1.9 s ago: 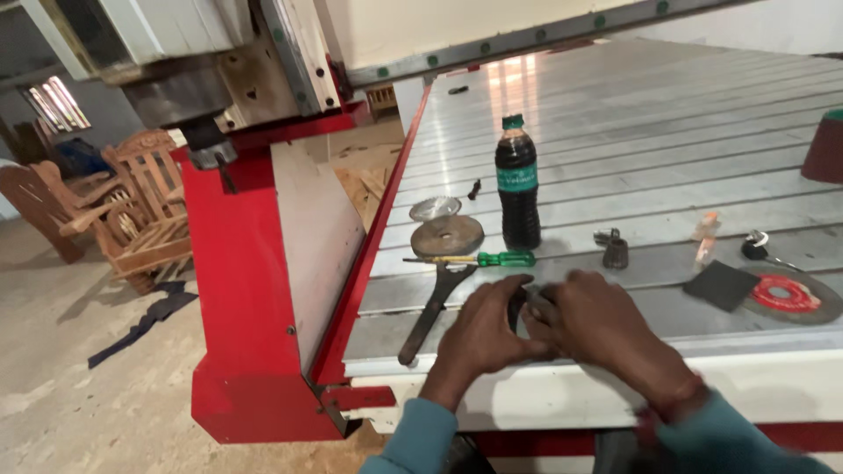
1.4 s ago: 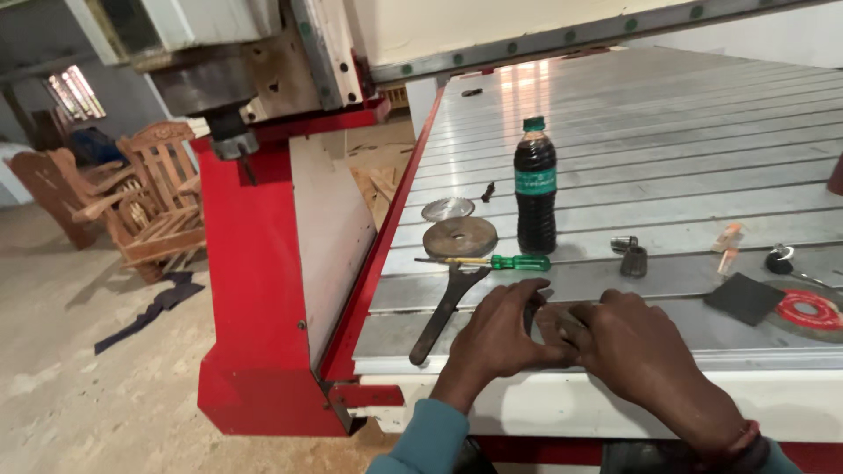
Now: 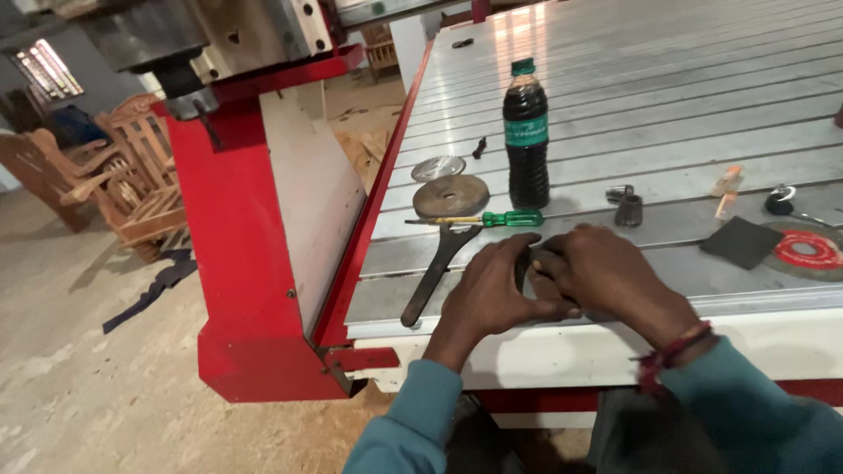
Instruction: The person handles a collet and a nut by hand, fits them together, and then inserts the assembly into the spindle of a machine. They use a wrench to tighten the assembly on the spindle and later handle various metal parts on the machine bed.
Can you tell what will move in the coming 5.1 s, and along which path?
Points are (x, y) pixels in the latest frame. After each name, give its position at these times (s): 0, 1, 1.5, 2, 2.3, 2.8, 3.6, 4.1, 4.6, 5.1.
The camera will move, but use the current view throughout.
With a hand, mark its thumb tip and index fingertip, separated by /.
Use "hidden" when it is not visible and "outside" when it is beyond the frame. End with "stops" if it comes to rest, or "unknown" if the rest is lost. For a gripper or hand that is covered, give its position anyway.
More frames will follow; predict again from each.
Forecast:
small metal collet: (545, 259) (560, 278) (553, 264) (542, 257) (551, 264) (545, 257) (539, 249) (545, 263) (555, 273) (550, 268)
left hand: (572, 319)/(530, 238) (562, 314)/(532, 241) (563, 301)/(532, 228) (569, 318)/(532, 239) (568, 315)/(531, 234) (568, 313)/(531, 233) (564, 307)/(519, 225) (560, 301)/(527, 231) (556, 309)/(526, 236) (555, 305)/(523, 231)
right hand: (540, 263)/(556, 273) (551, 284)/(549, 275) (549, 272)/(559, 273) (540, 270)/(542, 252) (542, 273)/(556, 256) (541, 274)/(544, 249) (536, 261)/(548, 245) (537, 267)/(556, 264) (548, 279)/(548, 265) (543, 273)/(555, 276)

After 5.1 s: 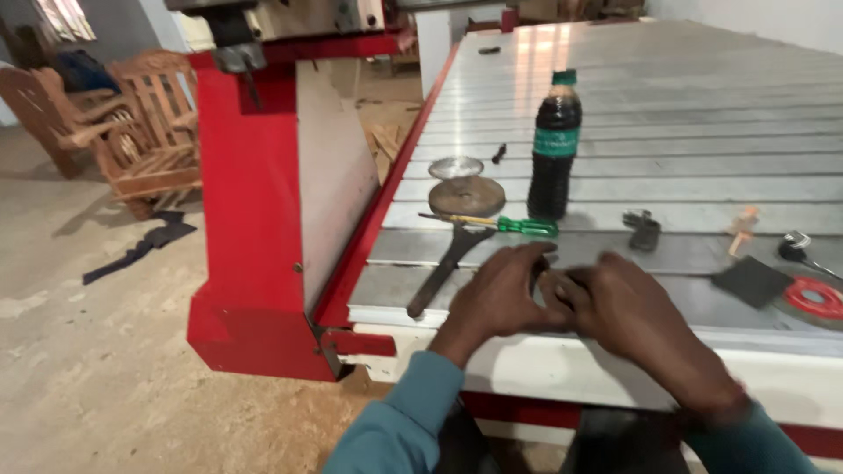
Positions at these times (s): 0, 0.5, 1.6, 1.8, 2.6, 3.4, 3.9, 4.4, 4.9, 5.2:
small metal collet: (569, 286) (556, 263) (565, 279) (558, 276) (564, 279) (564, 278) (573, 286) (575, 278) (568, 271) (569, 273)
right hand: (562, 290)/(571, 295) (550, 276)/(565, 282) (556, 289)/(558, 274) (548, 288)/(553, 268) (551, 288)/(556, 269) (554, 285)/(559, 272) (561, 293)/(563, 283) (565, 286)/(567, 279) (556, 282)/(559, 263) (562, 286)/(564, 262)

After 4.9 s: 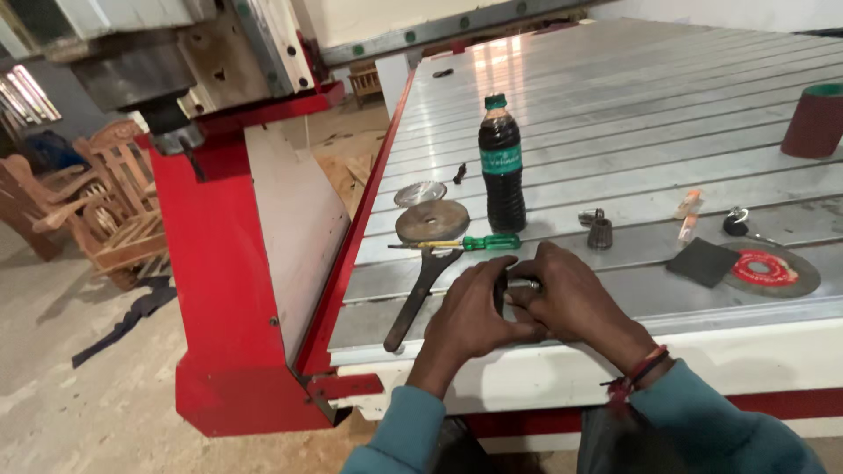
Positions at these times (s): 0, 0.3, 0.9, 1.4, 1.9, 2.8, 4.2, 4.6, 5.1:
small metal collet: (523, 283) (525, 285) (534, 294) (537, 299) (522, 277) (520, 285) (534, 290) (528, 288) (520, 278)
right hand: (513, 296)/(514, 276) (519, 299)/(518, 275) (521, 304)/(521, 289) (525, 310)/(521, 295) (514, 283)/(525, 285) (512, 297)/(508, 274) (515, 290)/(520, 286) (518, 293)/(520, 281) (508, 285)/(511, 273)

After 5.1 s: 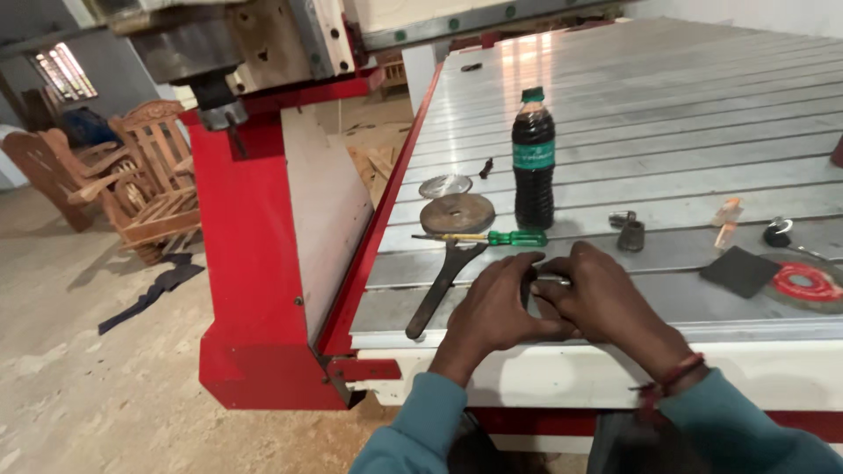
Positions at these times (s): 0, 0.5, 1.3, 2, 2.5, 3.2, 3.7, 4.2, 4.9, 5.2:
small metal collet: (552, 279) (553, 287) (552, 291) (542, 277) (548, 286) (540, 273) (543, 279) (561, 299) (542, 276) (538, 272)
right hand: (540, 286)/(542, 273) (539, 295)/(543, 278) (539, 295)/(543, 283) (532, 280)/(539, 285) (537, 289)/(547, 290) (531, 279)/(538, 280) (535, 288)/(546, 290) (547, 302)/(543, 298) (528, 281)/(539, 281) (529, 278)/(532, 270)

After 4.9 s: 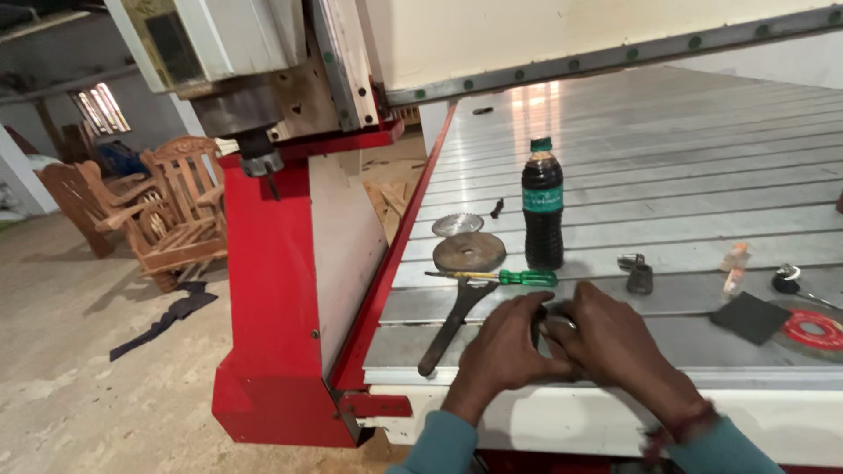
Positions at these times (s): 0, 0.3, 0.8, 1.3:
small metal collet: (561, 320) (558, 315) (566, 322) (581, 341)
right hand: (548, 324)/(558, 324) (549, 321)/(551, 313) (553, 328)/(556, 303) (560, 344)/(562, 334)

